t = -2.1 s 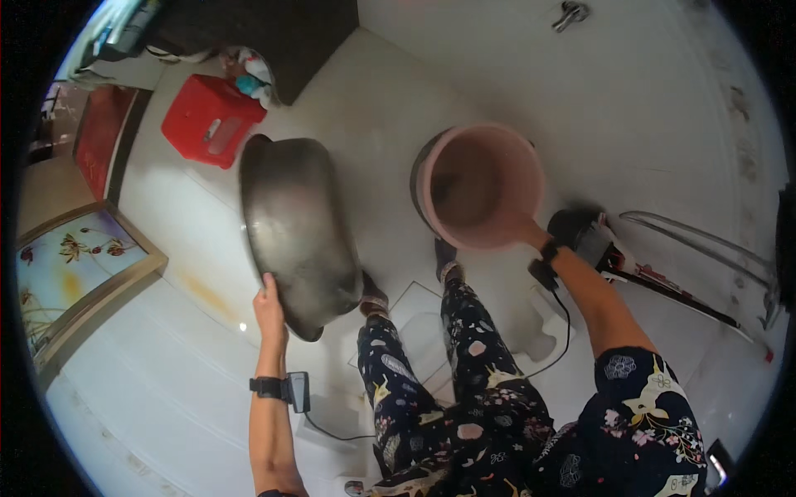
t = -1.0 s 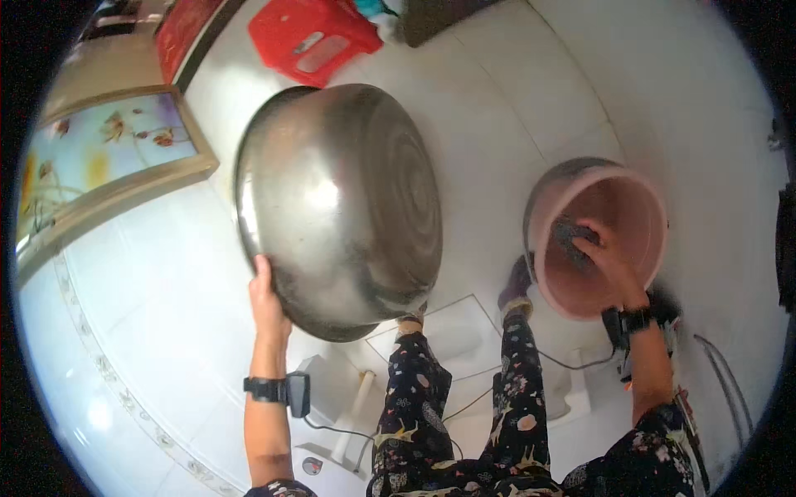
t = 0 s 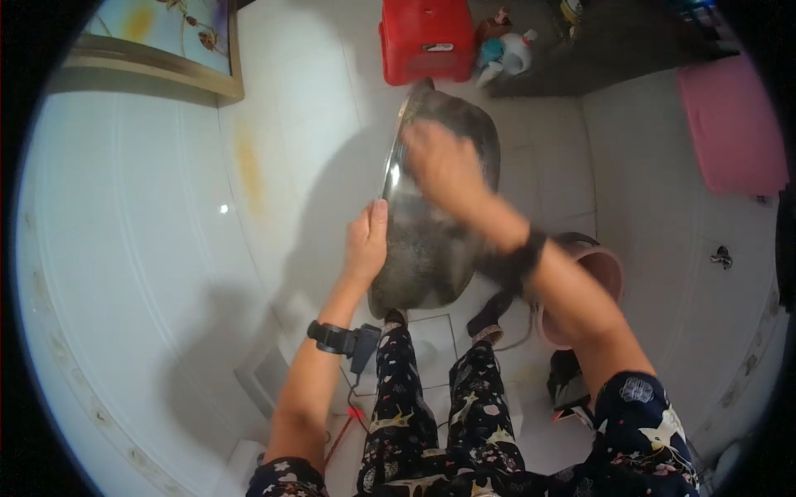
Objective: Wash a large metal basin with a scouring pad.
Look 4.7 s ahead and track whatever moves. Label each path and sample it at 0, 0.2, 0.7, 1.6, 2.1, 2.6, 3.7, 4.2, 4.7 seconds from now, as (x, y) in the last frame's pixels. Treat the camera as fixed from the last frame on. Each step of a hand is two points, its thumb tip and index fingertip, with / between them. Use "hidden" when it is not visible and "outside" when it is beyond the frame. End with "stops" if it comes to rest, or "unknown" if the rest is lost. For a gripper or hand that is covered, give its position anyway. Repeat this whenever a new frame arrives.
large metal basin: (430, 205) (427, 203) (422, 211) (440, 214) (430, 222) (433, 213) (327, 169) (332, 170) (316, 162)
steel wool scouring pad: (412, 134) (420, 110) (415, 122) (481, 123) (448, 126) (493, 139) (511, 92) (450, 86) (316, 177)
left hand: (379, 204)/(385, 220) (371, 210)/(375, 226) (372, 232)/(373, 243) (384, 248)/(391, 259) (384, 275)/(387, 284) (395, 202)/(392, 216) (295, 216)/(302, 227) (302, 217)/(305, 226) (300, 200)/(301, 195)
right hand: (418, 162)/(412, 136) (417, 132)/(420, 116) (418, 133)/(424, 127) (483, 137)/(484, 126) (452, 128)/(454, 123) (481, 140)/(489, 124) (518, 80)/(511, 79) (450, 81)/(446, 77) (341, 193)/(299, 167)

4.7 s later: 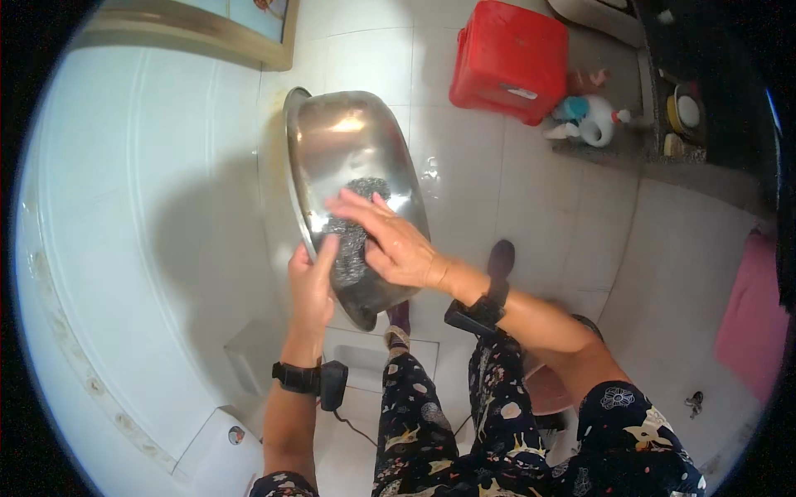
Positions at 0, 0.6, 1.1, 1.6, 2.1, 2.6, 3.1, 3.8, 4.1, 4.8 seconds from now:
large metal basin: (354, 195) (353, 223) (365, 221) (357, 221) (356, 221) (354, 222) (377, 245) (359, 247) stops
steel wool scouring pad: (353, 227) (394, 205) (593, 144) (597, 127) (593, 138) (588, 148) (411, 181) (314, 243) hidden hidden
left hand: (330, 239)/(332, 227) (334, 258)/(334, 257) (332, 273)/(332, 271) (318, 262)/(316, 258) (317, 265)/(313, 261) (321, 262)/(319, 258) (328, 291)/(335, 295) (282, 273)/(293, 294) (291, 264)/(302, 290) (291, 262)/(309, 281)
right hand: (377, 247)/(335, 212) (393, 201)/(399, 180) (601, 129)/(596, 125) (616, 110)/(597, 104) (610, 115)/(597, 114) (594, 135)/(596, 127) (427, 197)/(414, 164) (332, 250)/(313, 235) (343, 207)/(342, 185) (333, 261)/(318, 239)

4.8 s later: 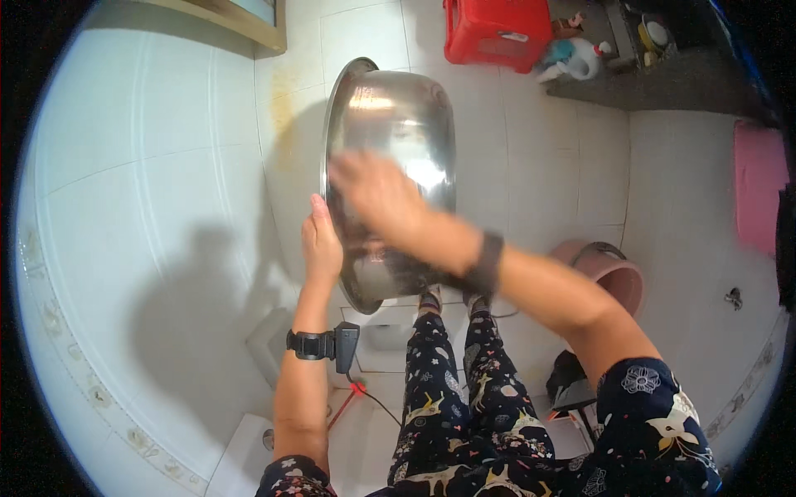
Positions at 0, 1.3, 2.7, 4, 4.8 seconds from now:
large metal basin: (388, 184) (363, 224) (415, 197) (435, 186) (422, 184)
steel wool scouring pad: hidden (374, 245) (428, 228) (520, 158) (478, 99)
left hand: (314, 196)/(330, 225) (337, 218)/(324, 208) (331, 202)/(341, 214) (324, 211)/(332, 215) (322, 218)/(322, 215)
right hand: (357, 197)/(340, 174) (400, 248)/(385, 225) (444, 217)/(434, 197) (504, 155)/(506, 145) (469, 102)/(465, 92)

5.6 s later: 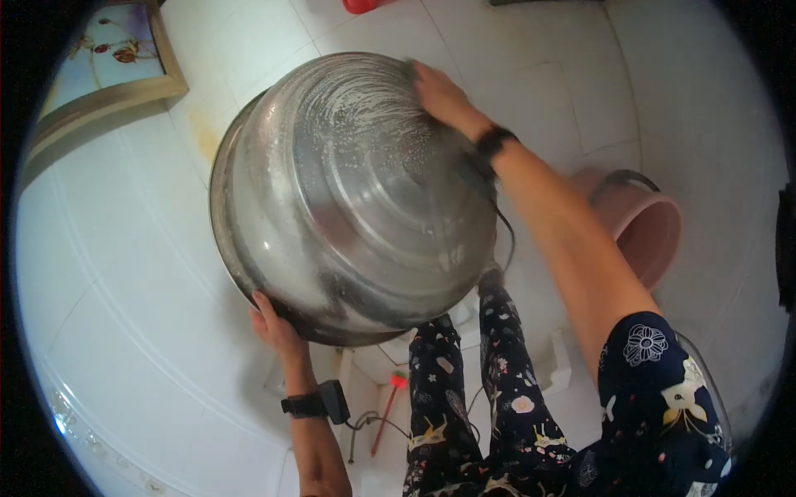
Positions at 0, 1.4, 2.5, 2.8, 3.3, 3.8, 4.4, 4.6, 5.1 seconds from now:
large metal basin: (354, 199) (362, 216) (332, 212) (336, 213) (351, 208) (359, 217) (356, 213) (368, 209) (359, 214)
steel wool scouring pad: (410, 76) (441, 259) (270, 132) (314, 83) (474, 157) (434, 288) (464, 232) (498, 201) (423, 202)
left hand: (254, 294)/(264, 281) (267, 303)/(280, 294) (255, 305)/(269, 299) (257, 309)/(270, 301) (254, 305)/(265, 295) (257, 309)/(270, 296) (250, 307)/(264, 291) (258, 300)/(275, 284) (255, 309)/(270, 293)
right hand: (414, 82)/(411, 62) (454, 277)/(420, 265) (285, 154)/(271, 127) (320, 82)/(310, 72) (471, 139)/(469, 143) (431, 309)/(434, 273) (465, 237)/(461, 212) (497, 205)/(495, 191) (417, 233)/(415, 205)

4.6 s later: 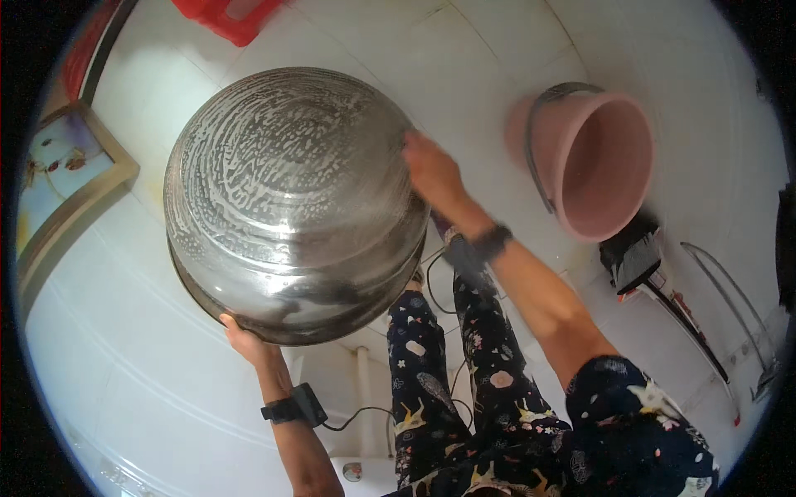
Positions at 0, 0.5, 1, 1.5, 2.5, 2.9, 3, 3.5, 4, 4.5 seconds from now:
large metal basin: (296, 205) (286, 212) (300, 209) (296, 197) (237, 217) (249, 229) (243, 230) (236, 237) (245, 231) (253, 237)
steel wool scouring pad: (409, 149) (310, 180) (370, 191) (402, 154) (173, 146) (175, 238) (194, 131) (198, 209) (217, 297) (221, 281)
left hand: (221, 315)/(235, 297) (219, 323)/(232, 307) (234, 322)/(246, 307) (236, 307)/(249, 289) (233, 315)/(237, 306) (171, 254)/(195, 261) (172, 258)/(197, 262) (175, 288)/(207, 265) (180, 273)/(211, 254) (183, 276)/(219, 259)
right hand: (408, 154)/(405, 140) (310, 211)/(307, 185) (376, 209)/(366, 181) (405, 175)/(408, 143) (188, 161)/(167, 141) (191, 234)/(171, 230) (195, 134)/(199, 122) (201, 258)/(175, 246) (251, 314)/(214, 309) (249, 302)/(226, 297)

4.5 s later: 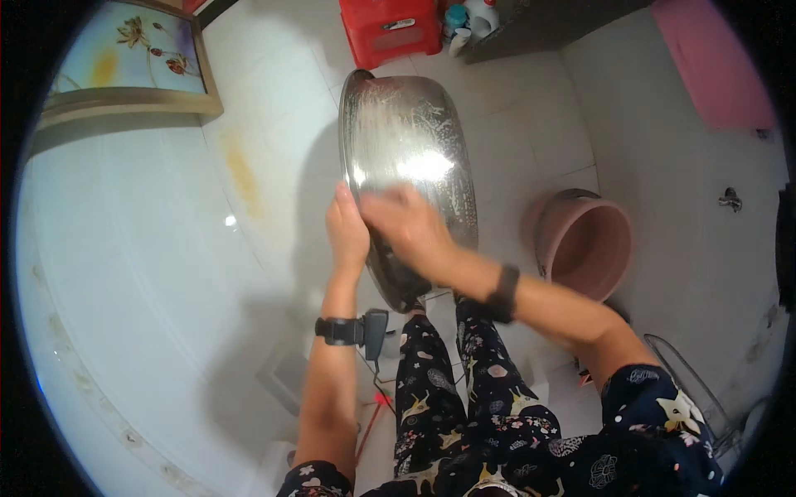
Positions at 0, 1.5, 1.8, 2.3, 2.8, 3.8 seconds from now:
large metal basin: (409, 186) (371, 189) (342, 194) (348, 196) (353, 193) (364, 186)
steel wool scouring pad: (373, 201) (347, 112) (329, 107) (356, 122) (292, 219) (350, 245)
left hand: (337, 183)/(358, 191) (318, 215)/(323, 227) (293, 222)/(300, 232) (290, 225)/(294, 237) (262, 190)/(287, 207) (290, 185)/(291, 202)
right hand: (386, 226)/(371, 214) (352, 122)/(352, 120) (335, 119)/(333, 111) (361, 135)/(357, 118) (301, 234)/(293, 227) (365, 240)/(348, 233)

